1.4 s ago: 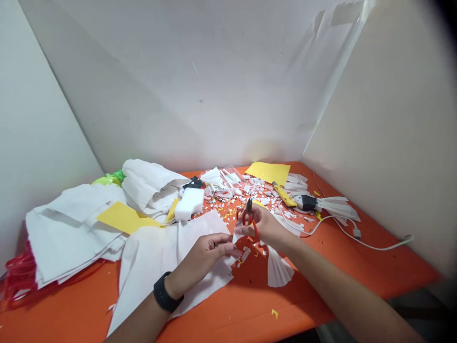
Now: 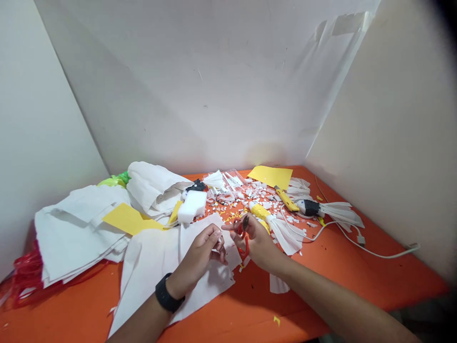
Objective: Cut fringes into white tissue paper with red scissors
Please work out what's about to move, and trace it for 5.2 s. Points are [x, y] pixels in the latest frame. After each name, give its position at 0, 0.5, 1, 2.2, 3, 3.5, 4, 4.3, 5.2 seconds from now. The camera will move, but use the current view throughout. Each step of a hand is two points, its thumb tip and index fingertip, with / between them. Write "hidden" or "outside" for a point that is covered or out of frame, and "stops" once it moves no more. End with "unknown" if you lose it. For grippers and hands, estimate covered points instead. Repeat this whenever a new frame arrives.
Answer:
red-handled scissors: [243, 232] [262, 208] [257, 210] [280, 194] [272, 207] [265, 219] [235, 273] [226, 279] [231, 291]
white tissue paper sheet: [173, 266] [173, 266] [173, 266] [221, 263] [258, 234] [252, 220] [252, 225] [259, 227] [254, 221]
left hand: [223, 230]/[223, 242] [186, 214]/[190, 228] [205, 225]/[210, 209] [196, 220]/[191, 229] [233, 272]/[234, 276] [205, 224]/[204, 226] [203, 217]/[198, 217] [219, 229]/[218, 231] [221, 230]/[216, 227]
right hand: [231, 238]/[239, 230] [250, 207]/[256, 207] [248, 208]/[249, 214] [271, 195]/[276, 192] unknown

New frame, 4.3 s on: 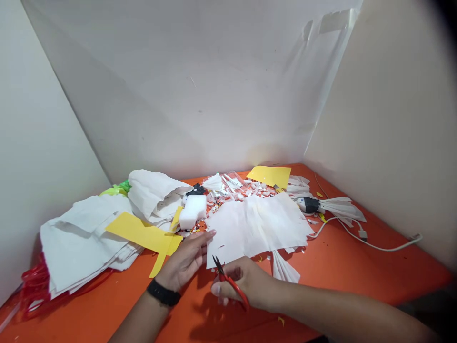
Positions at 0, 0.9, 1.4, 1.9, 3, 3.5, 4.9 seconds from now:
red-handled scissors: [228, 281] [233, 292] [232, 284] [223, 282] [226, 283] stops
left hand: [219, 232]/[218, 234] [221, 232]/[216, 230] [225, 240]/[220, 238] [221, 238]/[217, 234] [224, 242]/[220, 238] [223, 242]/[221, 238] [216, 229]/[210, 227]
right hand: [211, 298]/[220, 300] [219, 274]/[218, 297] [217, 287]/[212, 285] [218, 291]/[209, 289] [218, 281]/[213, 297] [219, 279]/[214, 296] [222, 271]/[210, 288]

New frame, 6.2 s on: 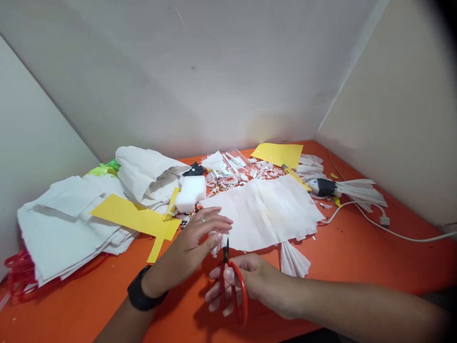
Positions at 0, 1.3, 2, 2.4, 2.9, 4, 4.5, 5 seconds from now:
red-handled scissors: [230, 277] [233, 278] [232, 283] [233, 286] [230, 298] [231, 303] [230, 335] outside
white tissue paper sheet: [258, 213] [258, 215] [257, 218] [259, 221] [258, 229] [255, 230] [255, 231] [247, 233]
left hand: [219, 234]/[230, 232] [216, 243]/[219, 249] [226, 245]/[225, 247] [224, 258]/[222, 262] [219, 272]/[219, 271] [213, 289]/[218, 276] [220, 279]/[218, 278] [203, 252]/[208, 247]
right hand: [222, 271]/[212, 285] [226, 268]/[211, 282] [225, 272]/[210, 285] [223, 278]/[210, 293] [221, 286]/[206, 322] [220, 300]/[220, 334] outside outside

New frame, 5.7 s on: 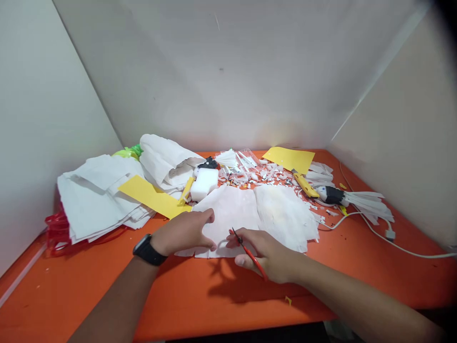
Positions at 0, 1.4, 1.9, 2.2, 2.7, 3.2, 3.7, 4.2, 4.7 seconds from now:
red-handled scissors: [248, 253] [300, 192] [316, 174] [308, 177] [304, 178] [297, 181] [268, 212] [261, 223] [261, 217]
white tissue paper sheet: [248, 221] [248, 222] [238, 200] [206, 237] [191, 237] [190, 236] [184, 231] [191, 236] [191, 236]
left hand: [213, 246]/[212, 225] [214, 197]/[207, 203] [178, 179]/[176, 176] [165, 179]/[153, 165] [250, 284]/[245, 255] [249, 252]/[248, 258] [234, 210]/[228, 218] [248, 224]/[243, 235] [246, 223]/[245, 229]
right hand: [235, 262]/[229, 244] [289, 192]/[296, 191] [302, 167]/[306, 171] [296, 169]/[298, 172] [294, 171]/[295, 175] [286, 177]/[284, 177] [259, 217]/[265, 205] [246, 236]/[246, 226] [247, 227]/[247, 222]

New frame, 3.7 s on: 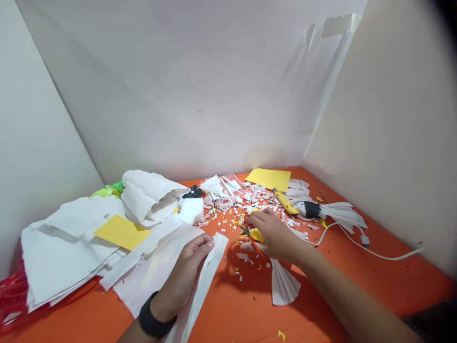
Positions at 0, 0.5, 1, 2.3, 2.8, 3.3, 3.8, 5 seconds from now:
red-handled scissors: [252, 237] [245, 251] [246, 245] [252, 259] [251, 258] [251, 259] [252, 263] [255, 264]
white tissue paper sheet: [166, 273] [173, 278] [174, 278] [172, 283] stops
left hand: [217, 241]/[212, 251] [232, 255]/[229, 267] [230, 253]/[231, 260] [230, 255]/[231, 261] [229, 256]/[229, 264] [233, 260]/[236, 266] [233, 264]/[233, 278] [235, 262]/[234, 276]
right hand: [244, 244]/[249, 231] [231, 269]/[231, 257] [232, 258]/[233, 251] [242, 275]/[257, 258] [242, 272]/[262, 258] [243, 274]/[261, 259] [244, 275]/[261, 262] [246, 283]/[260, 263]

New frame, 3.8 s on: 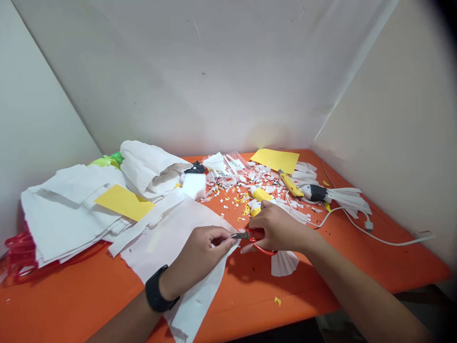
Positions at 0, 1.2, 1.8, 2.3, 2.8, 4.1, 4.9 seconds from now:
right hand: [245, 249]/[262, 238] [246, 256]/[261, 239] [246, 248]/[264, 235] [242, 252]/[258, 238] [244, 246]/[258, 237] [244, 267]/[259, 244] [243, 262]/[261, 243]

